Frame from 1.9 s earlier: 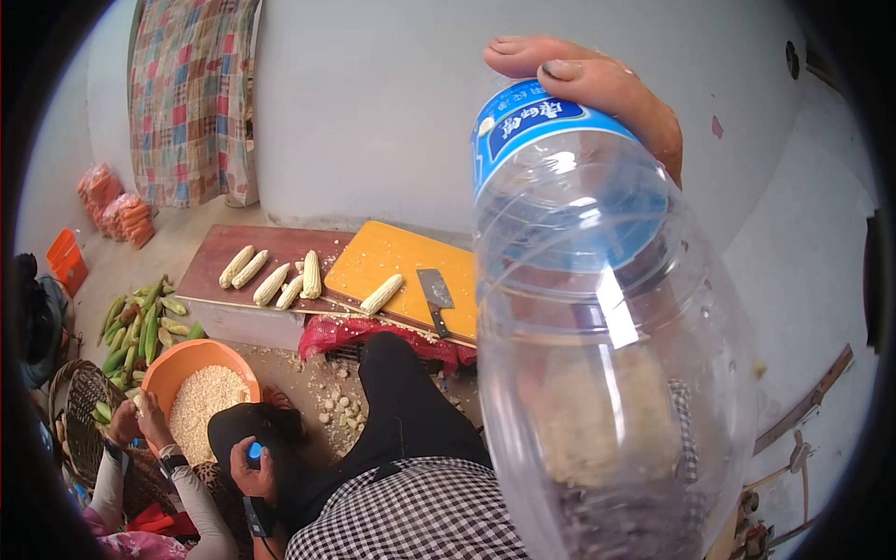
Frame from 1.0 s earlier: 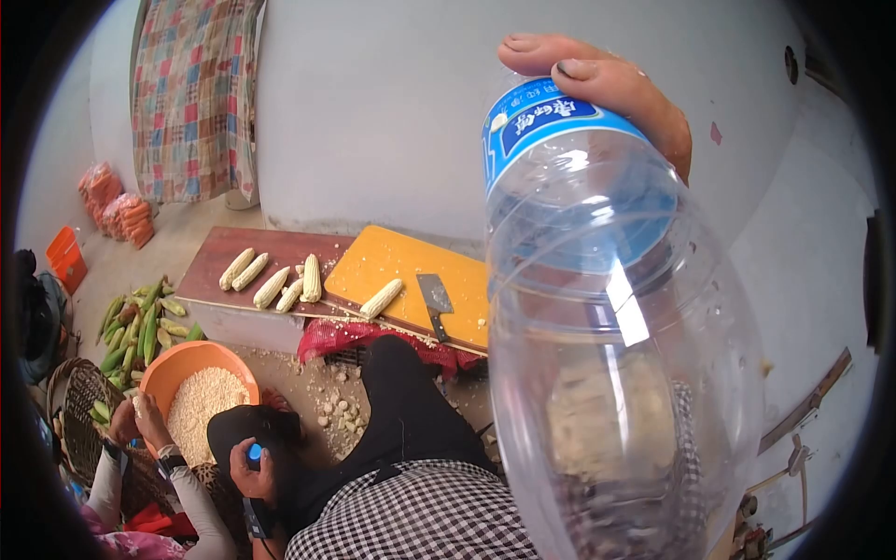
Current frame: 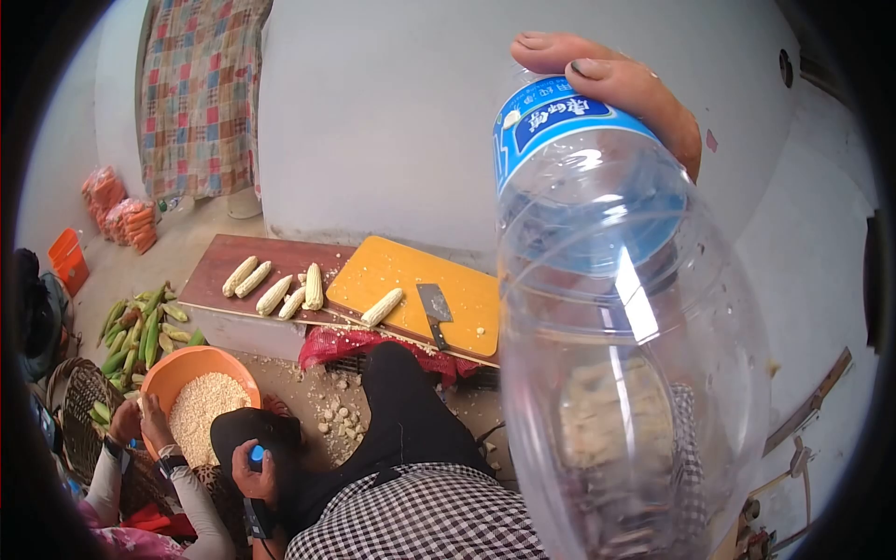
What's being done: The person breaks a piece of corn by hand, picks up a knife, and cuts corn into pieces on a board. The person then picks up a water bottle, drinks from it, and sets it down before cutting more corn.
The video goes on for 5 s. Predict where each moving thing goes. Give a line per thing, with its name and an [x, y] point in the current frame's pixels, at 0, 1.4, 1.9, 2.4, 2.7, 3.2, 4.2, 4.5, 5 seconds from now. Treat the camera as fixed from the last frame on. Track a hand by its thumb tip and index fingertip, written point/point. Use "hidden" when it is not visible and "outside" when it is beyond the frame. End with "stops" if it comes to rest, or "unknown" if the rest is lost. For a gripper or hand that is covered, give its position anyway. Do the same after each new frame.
clear plastic water bottle with blue label: [620, 301] hidden hidden [797, 447] [799, 408] [374, 345] [310, 416] [309, 416] [316, 408]
blue bottle cap: [258, 454] [261, 454] [264, 451] [274, 447] [284, 440] [278, 432] [273, 394] [271, 391] [274, 372]
left hand: [264, 454]/[255, 445] [269, 457]/[259, 446] [273, 454]/[263, 444] [282, 450]/[274, 439] [293, 442]/[284, 431] [284, 429]/[279, 421] [280, 393]/[275, 380] [276, 391]/[277, 379] [274, 366]/[282, 365]

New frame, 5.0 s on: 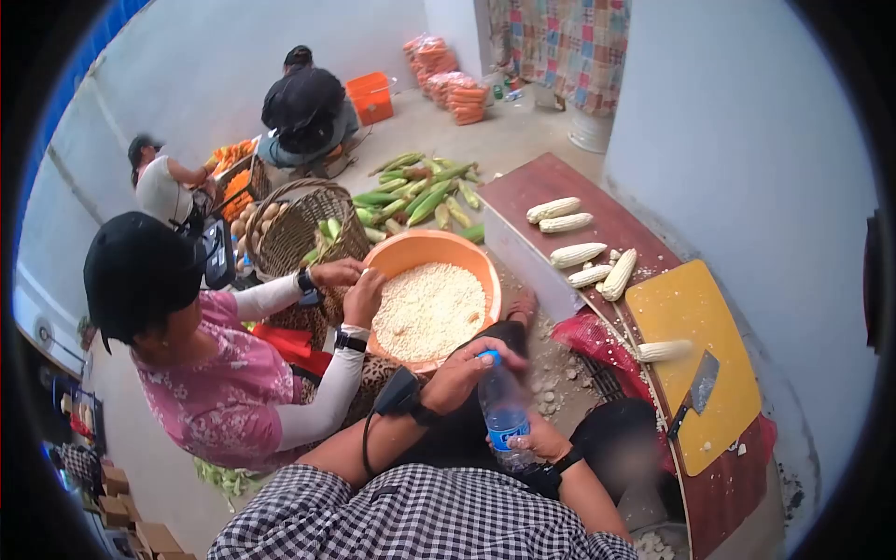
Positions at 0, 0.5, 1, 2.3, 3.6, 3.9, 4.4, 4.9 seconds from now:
clear plastic water bottle with blue label: [505, 413] [575, 443] [606, 461] [650, 456] hidden hidden hidden hidden
blue bottle cap: [490, 360] [552, 380] [577, 371] [659, 379] hidden hidden hidden hidden
cleaver with black handle: [699, 389] [699, 389] [699, 389] [699, 389] [703, 390] [708, 395] [739, 386] [705, 362]
left hand: [495, 356]/[508, 358] [552, 372]/[557, 375] [571, 368]/[587, 358] [627, 392]/[634, 365] [643, 362]/[641, 336] [645, 367]/[646, 350] [649, 358]/[658, 343] [653, 360]/[663, 348]
right hand: [507, 443]/[495, 413] [544, 452]/[523, 425] [568, 458]/[546, 437] [632, 471]/[620, 441] [675, 431]/[700, 417] [683, 432]/[706, 411] [705, 413]/[718, 403] [694, 396]/[703, 385]

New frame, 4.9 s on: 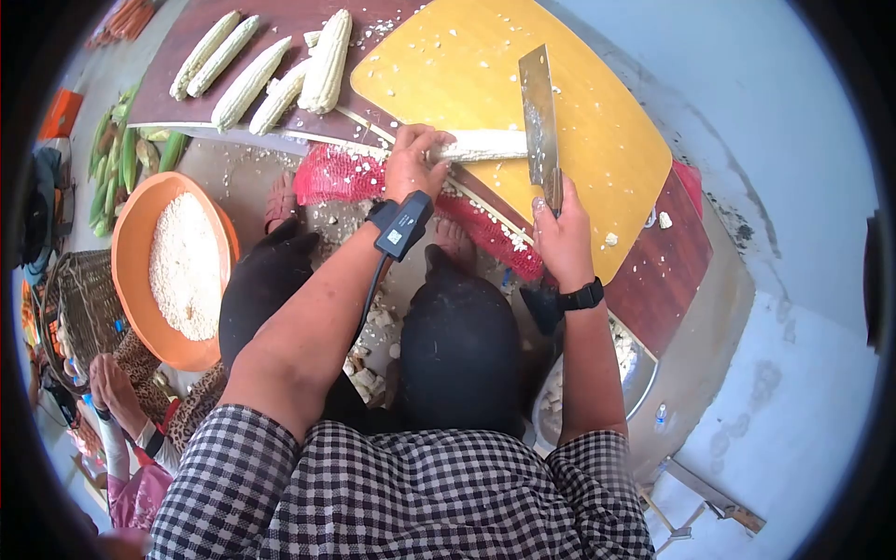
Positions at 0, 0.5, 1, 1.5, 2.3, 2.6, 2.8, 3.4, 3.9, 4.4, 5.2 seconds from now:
cleaver with black handle: [540, 126] [544, 124] [569, 75] [519, 116] [528, 113] [521, 115] [522, 116] [529, 121] [565, 121] [646, 175] [634, 66]
husked white corn cob: [483, 146] [472, 135] [473, 130] [465, 132] [473, 133] [473, 139] [472, 137] [476, 141] [469, 136] [471, 136] [479, 134]
left hand: [443, 163]/[450, 140] [436, 154]/[424, 124] [431, 145]/[420, 121] [434, 147]/[424, 122] [446, 147]/[436, 117] [447, 158]/[438, 125] [447, 158]/[442, 124] [451, 167]/[445, 129] [453, 161]/[440, 128] [451, 161]/[440, 128] [452, 151]/[438, 120]
right hand: [540, 203]/[551, 175] [535, 199]/[542, 175] [551, 169]/[566, 141] [523, 181]/[529, 158] [533, 178]/[541, 156] [531, 184]/[534, 165] [530, 184]/[535, 162] [531, 182]/[534, 167] [563, 178]/[570, 180] [606, 205]/[611, 213] [563, 158]/[572, 141]

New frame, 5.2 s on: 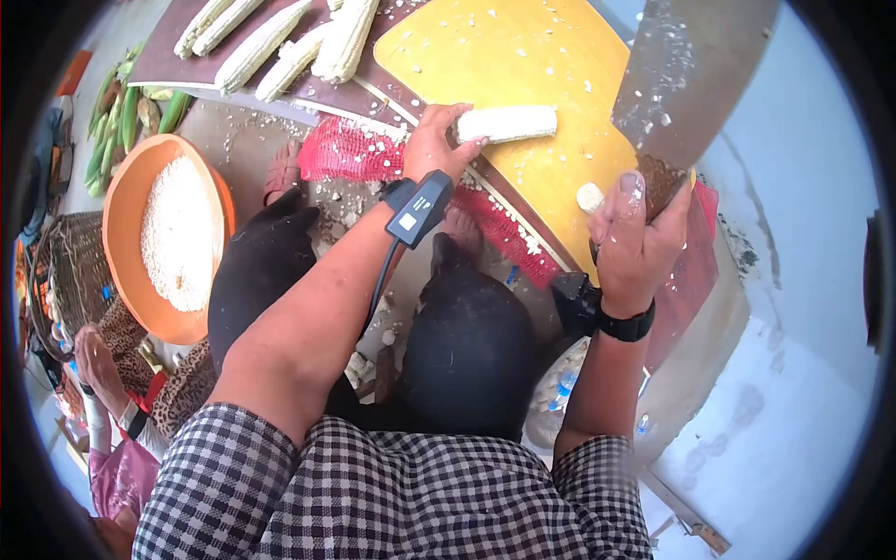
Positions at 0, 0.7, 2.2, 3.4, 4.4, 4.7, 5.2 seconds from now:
cleaver with black handle: [686, 84] [551, 100] [571, 62] [519, 92] [479, 90] [484, 80] [493, 84]
husked white corn cob: [505, 125] [506, 119] [502, 116] [493, 121] [484, 117] hidden hidden
left hand: [479, 141]/[467, 106] [489, 143]/[483, 103] [487, 137]/[478, 100] [491, 142]/[478, 103] [490, 133]/[471, 102] [483, 132]/[452, 89] [489, 122]/[460, 79]
right hand: [611, 175]/[619, 156] [549, 173]/[559, 153] [577, 160]/[583, 143] [536, 159]/[538, 148] [517, 173]/[525, 148] [513, 151]/[521, 134] [518, 163]/[527, 141]

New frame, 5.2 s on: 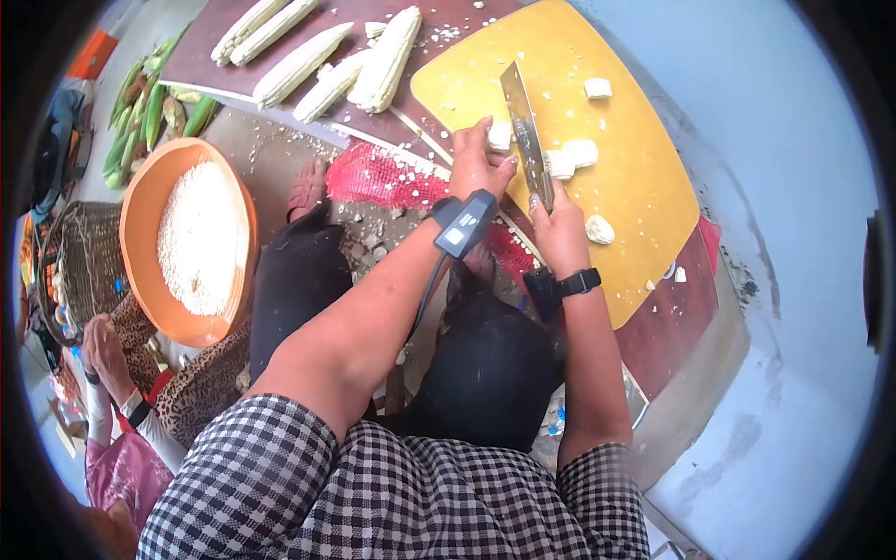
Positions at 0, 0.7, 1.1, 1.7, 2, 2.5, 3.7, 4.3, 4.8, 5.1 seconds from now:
cleaver with black handle: [526, 134] [674, 291] [646, 271] [654, 249] [662, 254] [652, 236] stops
short piece of corn: [500, 134] [495, 143] [496, 143] [503, 112] stops
short piece of corn: [581, 153] [581, 153] [581, 153] [581, 153] [581, 153] [581, 153] [574, 151] [483, 226] [477, 232] [473, 236]
short piece of corn: [559, 164] [559, 164] [559, 164] [559, 164] [559, 164] [559, 164] [559, 164] [559, 164] [603, 161] [607, 149]
short piece of corn: [598, 88] [598, 88] [598, 88] [598, 88] [598, 88] [659, 105] [571, 104] stops
left hand: [513, 161]/[489, 119] [506, 168]/[484, 120] [505, 167]/[488, 126] [501, 151]/[508, 119] [505, 163]/[511, 133] [512, 240]/[523, 227] [503, 271]/[518, 261] [491, 224]/[493, 203] [475, 225]/[484, 211] [469, 218]/[485, 220]
right hand: [537, 200]/[546, 180] [625, 310]/[624, 317] [618, 295]/[614, 306] [614, 293]/[623, 285] [626, 299]/[640, 293] [663, 122]/[677, 94] [578, 171]/[580, 135] [509, 240]/[526, 186] [598, 171]/[608, 144] [604, 158]/[622, 139]

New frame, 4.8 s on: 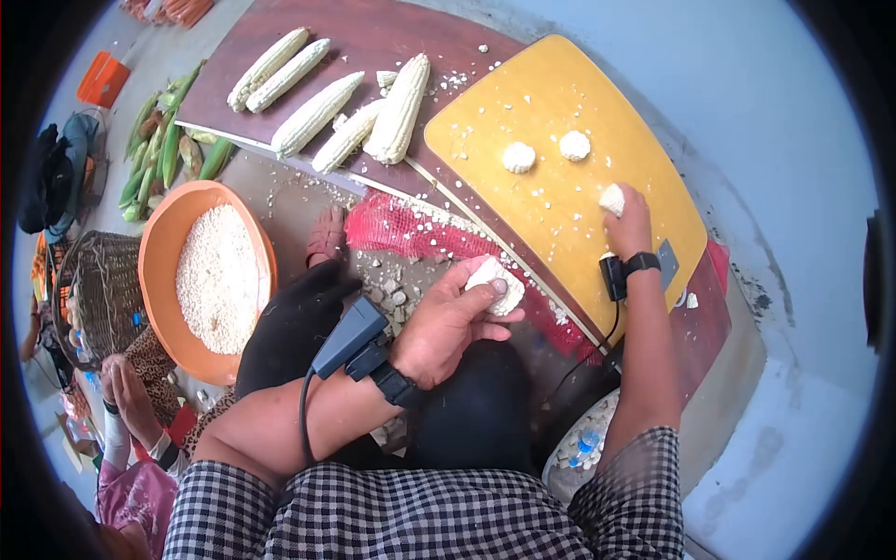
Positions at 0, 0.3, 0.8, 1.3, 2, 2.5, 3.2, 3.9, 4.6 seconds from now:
cleaver with black handle: [666, 265] [666, 265] [666, 265] [668, 278] [669, 290] [568, 206] [538, 186] stops
short piece of corn: [518, 157] [518, 157] [509, 162] [583, 182] stops
short piece of corn: [496, 286] [492, 289] [498, 298] [496, 219] [530, 197] [529, 196] stops
left hand: [494, 281]/[501, 265] [489, 276]/[503, 274] [495, 284]/[509, 284] [507, 233]/[496, 206] [524, 210]/[520, 180] [521, 209]/[510, 182] [525, 211]/[513, 183] [522, 217]/[517, 186] [527, 207]/[519, 175]
right hand: [608, 210]/[616, 182] [613, 197]/[630, 176] [527, 177]/[519, 147] [629, 265]/[645, 238] [645, 340]/[655, 327] [570, 277]/[581, 244] [548, 253]/[555, 219] [545, 257]/[550, 227] [551, 247]/[556, 218]

